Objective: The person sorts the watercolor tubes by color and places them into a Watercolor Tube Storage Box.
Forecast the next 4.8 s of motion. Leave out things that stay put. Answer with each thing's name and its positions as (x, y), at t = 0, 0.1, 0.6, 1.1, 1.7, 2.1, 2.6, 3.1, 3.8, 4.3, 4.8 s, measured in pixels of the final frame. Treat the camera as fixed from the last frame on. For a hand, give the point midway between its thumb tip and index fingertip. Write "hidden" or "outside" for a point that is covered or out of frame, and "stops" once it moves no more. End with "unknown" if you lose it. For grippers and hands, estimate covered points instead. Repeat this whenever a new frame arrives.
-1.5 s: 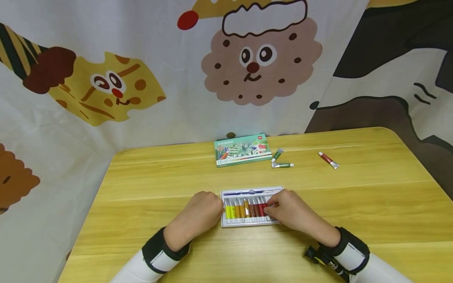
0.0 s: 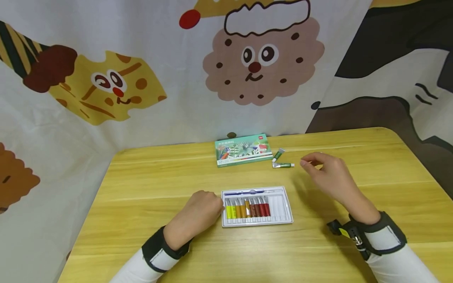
red paint tube: (329, 160) (329, 160) (328, 159) (320, 166) (301, 169) (285, 185) (276, 201) (271, 210) stops
right hand: (304, 162) (315, 155) (328, 157) (324, 168) (302, 171) (286, 190) (274, 207) (275, 214) stops

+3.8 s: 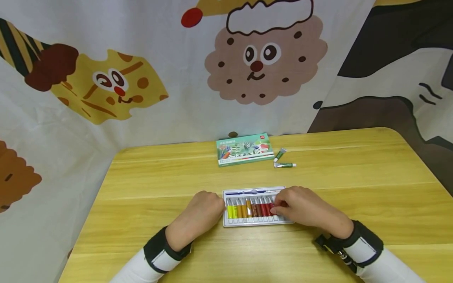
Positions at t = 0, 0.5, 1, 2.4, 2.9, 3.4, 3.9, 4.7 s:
green paint tube: (285, 165) (285, 165) (285, 165) (285, 165) (282, 166) (286, 165) (290, 181) (279, 204)
right hand: (276, 213) (279, 213) (279, 213) (289, 169) (285, 169) (289, 171) (289, 180) (279, 203)

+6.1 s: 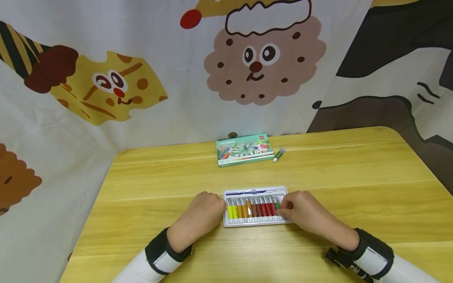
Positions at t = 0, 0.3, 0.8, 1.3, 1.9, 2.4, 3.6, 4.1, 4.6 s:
green paint tube: (279, 155) (279, 155) (279, 155) (278, 156) (282, 158) (281, 152) (283, 201) (283, 207) (283, 207)
right hand: (283, 216) (282, 217) (285, 185) (288, 157) (287, 161) (288, 159) (285, 207) (285, 212) (287, 211)

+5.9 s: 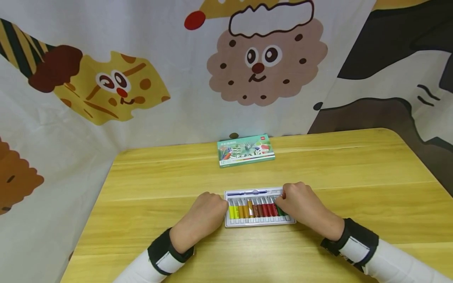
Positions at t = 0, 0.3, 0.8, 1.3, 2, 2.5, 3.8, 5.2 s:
red paint tube: (270, 210) (270, 210) (270, 210) (270, 210) (270, 210) (270, 210) (276, 210) (303, 206)
red paint tube: (275, 210) (275, 210) (275, 210) (275, 210) (275, 210) (275, 210) (281, 209) (308, 206)
green paint tube: (280, 211) (280, 211) (280, 211) (280, 211) (280, 211) (280, 211) (286, 209) (313, 206)
green paint tube: (285, 212) (285, 213) (284, 210) (284, 207) (284, 207) (285, 209) (291, 208) (318, 206)
white plastic paint tray: (260, 208) (260, 208) (260, 208) (260, 208) (260, 208) (260, 207) (265, 206) (291, 203)
green illustrated paint box sleeve: (246, 150) (246, 150) (246, 150) (246, 150) (246, 150) (246, 150) (246, 150) (225, 167)
left hand: (223, 211) (223, 211) (224, 211) (223, 211) (223, 211) (224, 210) (236, 156) (210, 172)
right hand: (287, 202) (286, 202) (286, 204) (291, 215) (291, 214) (294, 206) (302, 208) (327, 204)

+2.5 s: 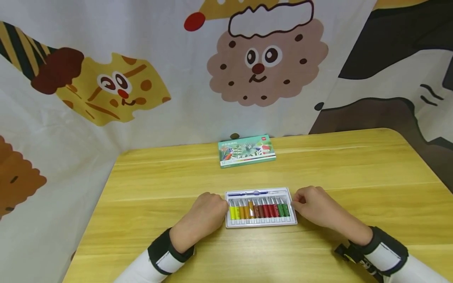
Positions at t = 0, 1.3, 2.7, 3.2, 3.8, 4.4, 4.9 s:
red paint tube: (271, 211) (277, 210) (304, 207) (318, 201) (323, 195) (310, 193) (304, 193)
red paint tube: (276, 210) (282, 209) (309, 207) (323, 201) (328, 195) (315, 194) (309, 194)
green paint tube: (281, 210) (287, 209) (314, 206) (328, 201) (333, 195) (320, 193) (314, 194)
green paint tube: (286, 210) (292, 209) (319, 206) (333, 201) (338, 196) (325, 194) (319, 194)
white plastic paint tray: (260, 208) (266, 207) (292, 204) (307, 198) (312, 191) (299, 190) (294, 190)
green illustrated paint box sleeve: (247, 151) (247, 151) (225, 167) (216, 178) (216, 189) (224, 191) (229, 191)
left hand: (224, 211) (237, 156) (211, 172) (201, 182) (199, 192) (207, 195) (211, 195)
right hand: (295, 207) (303, 208) (328, 204) (343, 198) (349, 194) (335, 193) (328, 194)

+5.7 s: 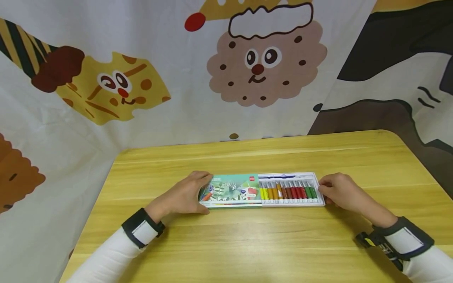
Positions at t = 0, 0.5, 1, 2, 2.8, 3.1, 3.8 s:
red paint tube: (299, 193) (295, 194) (292, 194) (289, 195) (282, 197) hidden hidden
red paint tube: (304, 193) (300, 194) (297, 194) (294, 195) (286, 197) (283, 198) hidden
green paint tube: (309, 193) (305, 194) (302, 194) (299, 195) (291, 197) (286, 197) hidden
green paint tube: (314, 192) (309, 194) (306, 194) (304, 195) (297, 197) (291, 197) hidden
white plastic paint tray: (289, 189) (285, 190) (282, 192) (279, 193) (279, 194) (285, 195) hidden
green illustrated paint box sleeve: (230, 190) (233, 191) (234, 193) (235, 194) (245, 195) (249, 196) hidden
left hand: (213, 194) (215, 194) (217, 192) (203, 196) (213, 197) (216, 198) unknown
right hand: (320, 190) (316, 191) (314, 192) (311, 193) (304, 195) (298, 195) unknown

